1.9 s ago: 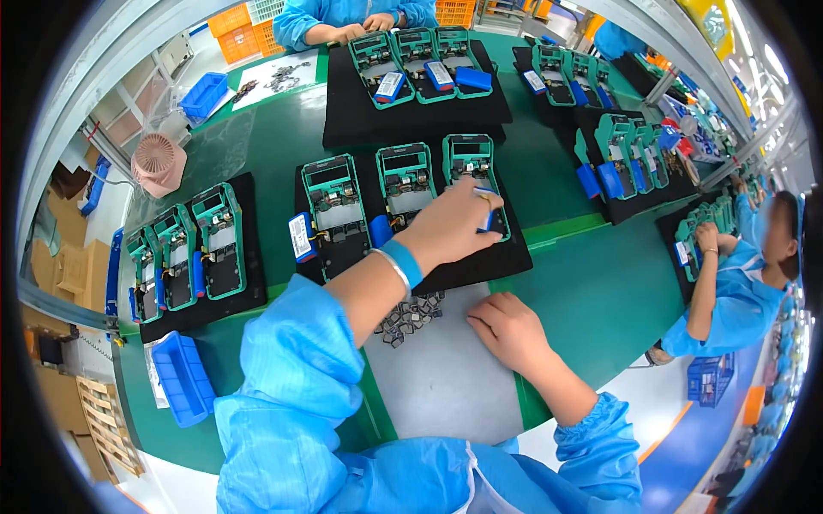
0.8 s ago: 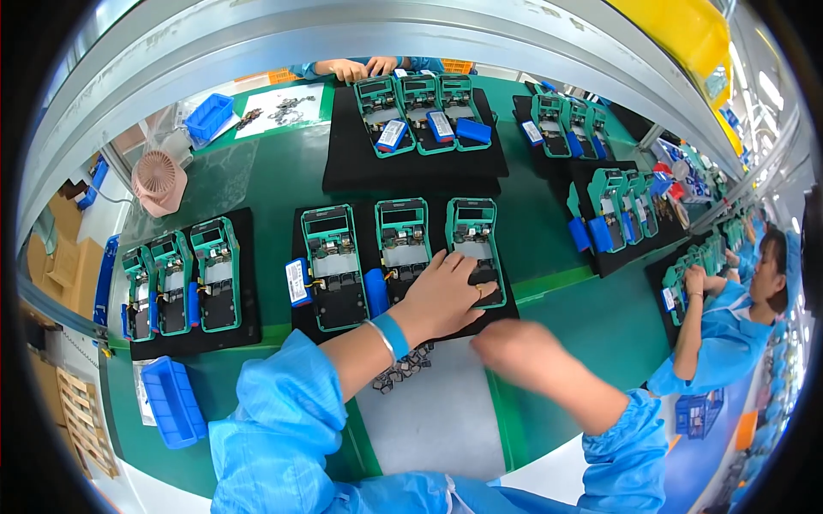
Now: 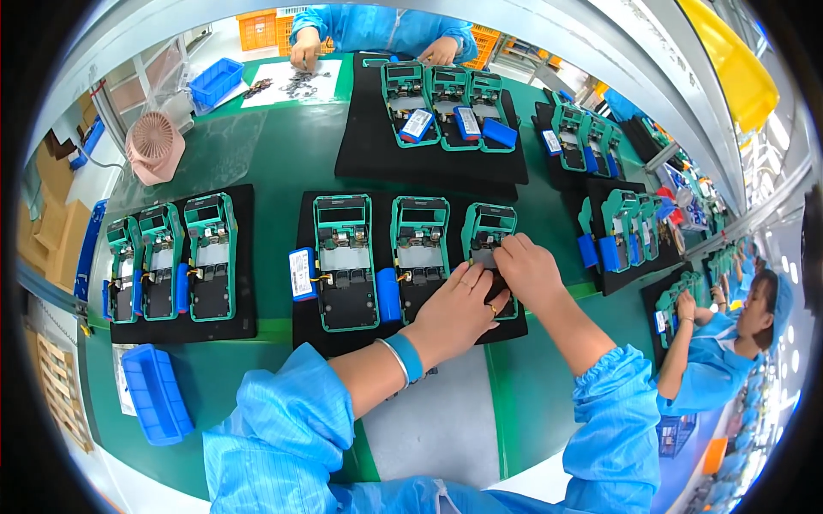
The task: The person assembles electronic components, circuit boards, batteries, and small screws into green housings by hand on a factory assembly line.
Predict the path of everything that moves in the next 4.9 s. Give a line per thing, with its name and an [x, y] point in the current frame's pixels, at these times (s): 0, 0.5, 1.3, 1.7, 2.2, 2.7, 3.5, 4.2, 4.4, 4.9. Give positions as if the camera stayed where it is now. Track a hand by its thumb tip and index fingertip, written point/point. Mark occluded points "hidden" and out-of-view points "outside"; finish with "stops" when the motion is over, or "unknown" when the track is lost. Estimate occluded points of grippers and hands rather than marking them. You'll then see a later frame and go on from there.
black tray of green housings: [409, 270] [409, 270] [469, 307] [552, 375] [616, 354] stops
black tray of green housings: [431, 122] [431, 122] [431, 122] [431, 122] [431, 122] [434, 145] [419, 211] [419, 255] stops
blue battery pack: hidden hidden [515, 321] [593, 381] [642, 360] [642, 360] [642, 360] hidden hidden hidden
blue battery pack: [415, 125] [415, 125] [415, 125] [415, 125] [415, 125] [415, 125] [392, 232] [394, 305] [401, 294] [340, 306]
blue battery pack: [467, 122] [467, 122] [467, 122] [467, 122] [467, 122] [467, 122] [459, 213] [468, 278] stops
blue battery pack: [499, 132] [499, 132] [499, 132] [499, 132] [499, 132] [499, 132] [504, 218] [514, 277] stops
left hand: [493, 324]/[506, 290] [481, 333]/[498, 292] [352, 325]/[348, 298] [485, 430]/[469, 400] [551, 382]/[539, 352] [344, 186]/[327, 168] [314, 297]/[304, 277] [354, 356]/[332, 296] [410, 334]/[431, 287] [362, 308]/[348, 277]
right hand: [505, 267]/[505, 262] [507, 255]/[511, 245] [555, 335]/[556, 323] [608, 389]/[609, 381] [598, 371]/[608, 355] [510, 198]/[526, 187] [511, 260]/[525, 247] [444, 374]/[445, 366] [434, 368]/[440, 360] [447, 381]/[443, 375]

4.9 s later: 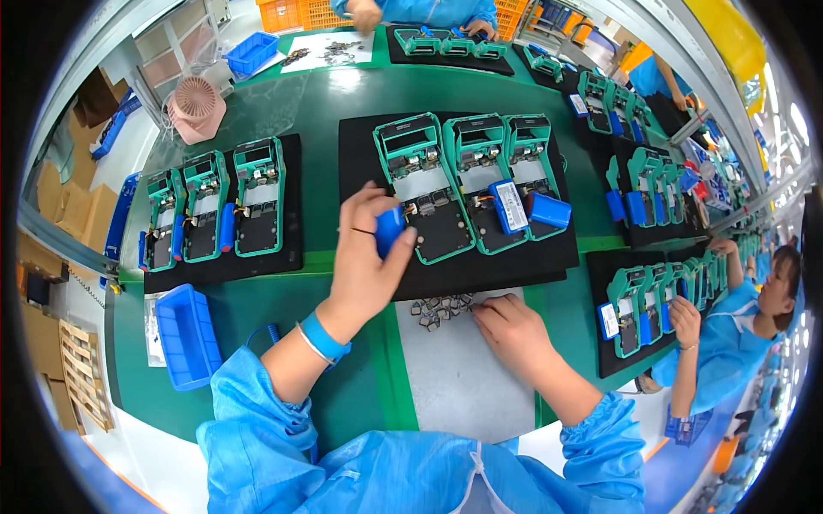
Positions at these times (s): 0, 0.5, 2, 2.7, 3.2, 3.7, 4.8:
blue battery pack: [390, 231] [362, 212] stops
left hand: [410, 236]/[398, 203] [444, 262]/[461, 226] [442, 252]/[461, 222] [442, 248]/[463, 221] [449, 247]/[464, 223] [449, 246]/[464, 223] [489, 249]/[508, 201]
right hand: [486, 320]/[483, 313] [495, 281]/[493, 276] [483, 284]/[489, 281] [471, 204]/[461, 196] [461, 185]/[448, 173] [459, 186]/[456, 179] [479, 315]/[483, 311]

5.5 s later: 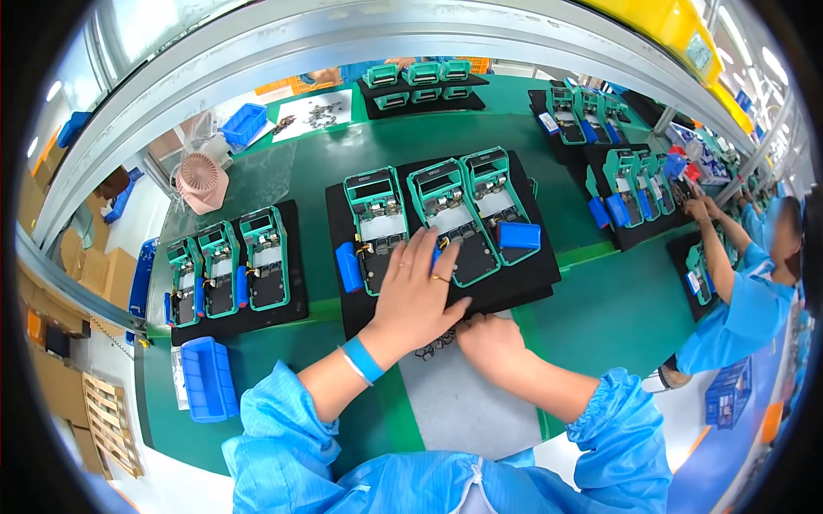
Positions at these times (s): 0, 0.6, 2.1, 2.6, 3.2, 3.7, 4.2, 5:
blue battery pack: [519, 235] [519, 235] [519, 235] [519, 235] [519, 235] [519, 235] [533, 235] [541, 214]
left hand: [460, 296]/[452, 249] [470, 283]/[479, 246] [474, 285]/[484, 247] [473, 286]/[482, 249] [475, 279]/[482, 242] [472, 278]/[480, 240] [531, 261]/[539, 223] [495, 179]/[479, 149]
right hand: [473, 339]/[474, 335] [482, 341]/[483, 338] [480, 217]/[476, 212] [478, 211]/[477, 205] [453, 362]/[443, 354] [496, 357]/[490, 348] [489, 365]/[487, 360] [525, 331]/[522, 326]

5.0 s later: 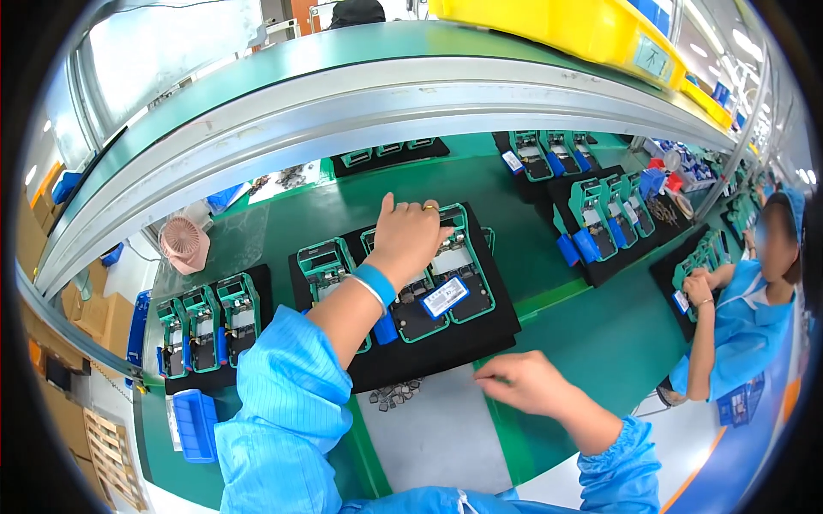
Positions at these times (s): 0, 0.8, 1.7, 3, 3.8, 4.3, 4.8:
black tray of green housings: [404, 293] [404, 293] [404, 293] [404, 293] [392, 298] [456, 352] [573, 370]
blue battery pack: hidden hidden hidden hidden [301, 331] [362, 371] [531, 404]
blue battery pack: [385, 326] [385, 326] [385, 326] [385, 326] [373, 320] [447, 372] [589, 389]
blue battery pack: [445, 297] [445, 297] [445, 297] [445, 297] [449, 281] [514, 328] [624, 349]
left hand: [449, 232]/[432, 203] [473, 233]/[465, 208] [474, 234]/[466, 208] [419, 239]/[413, 198] [288, 302]/[295, 302] [345, 350]/[346, 348] [524, 401]/[509, 381]
right hand: [483, 382]/[481, 377] [495, 268]/[490, 262] [498, 286]/[500, 270] [485, 282]/[496, 271] [499, 271]/[492, 279] [576, 339]/[562, 341] [634, 371]/[634, 364]

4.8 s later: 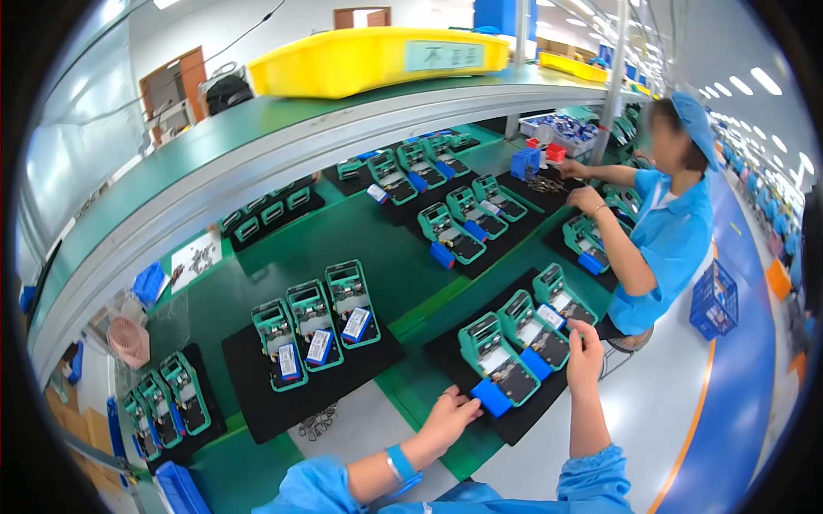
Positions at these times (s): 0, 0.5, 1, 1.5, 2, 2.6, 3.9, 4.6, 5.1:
black tray of green housings: [514, 353] [546, 322] stops
blue battery pack: [490, 397] [517, 380] [546, 359] stops
blue battery pack: [288, 362] [288, 362] [318, 365] [301, 383] [289, 394] [267, 407] stops
blue battery pack: [319, 347] [319, 347] [319, 347] [319, 347] [319, 347] [319, 347] [319, 347] [324, 370] [307, 368]
green housing with circuit board: [279, 343] [279, 343] [307, 347] [295, 353] [307, 359] [307, 359] [289, 371] [281, 375] [281, 375]
green housing with circuit board: [315, 325] [315, 325] [315, 325] [315, 325] [315, 325] [315, 325] [315, 325] [339, 331] [341, 343]
left hand: [481, 398]/[461, 386] [467, 405]/[470, 393] [346, 382]/[326, 347] [344, 385]/[303, 360] [304, 384]/[284, 361] [343, 408]/[330, 381] [333, 411]/[320, 377] [331, 335]/[323, 311] [375, 387]/[365, 355]
right hand: [575, 332]/[573, 326] [494, 360]/[485, 354] [386, 422]/[384, 415] [407, 413]/[413, 411] [422, 427]/[416, 425] [320, 365]/[317, 363] [395, 419]/[392, 412] [403, 421]/[403, 416] [389, 384]/[387, 382]

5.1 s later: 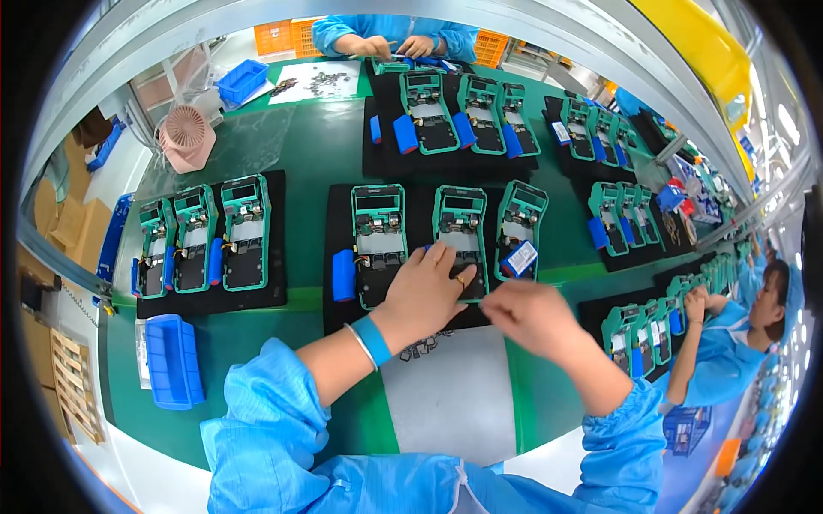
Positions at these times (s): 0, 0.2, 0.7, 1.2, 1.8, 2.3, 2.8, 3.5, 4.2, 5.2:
blue battery pack: [519, 258] [519, 258] [519, 258] [519, 258] [519, 258] [519, 258] [510, 252] [497, 243] [491, 260] [491, 260]
green housing with circuit board: [519, 231] [519, 231] [519, 231] [519, 231] [519, 231] [519, 231] [516, 231] [521, 240] [516, 245] [510, 245]
left hand: [460, 306]/[472, 268] [465, 308]/[476, 269] [468, 307]/[475, 267] [468, 308]/[474, 269] [462, 303]/[469, 265] [464, 301]/[466, 264] [524, 262]/[526, 244] [517, 295]/[534, 270] [517, 305]/[534, 278] [478, 298]/[492, 259]
right hand: [488, 313]/[488, 310] [483, 257]/[484, 255] [483, 250]/[484, 247] [479, 245]/[476, 239] [459, 337]/[456, 330] [421, 358]/[414, 344] [463, 387]/[463, 380] [461, 383]/[463, 378] [529, 255]/[530, 251] [534, 269]/[543, 261]

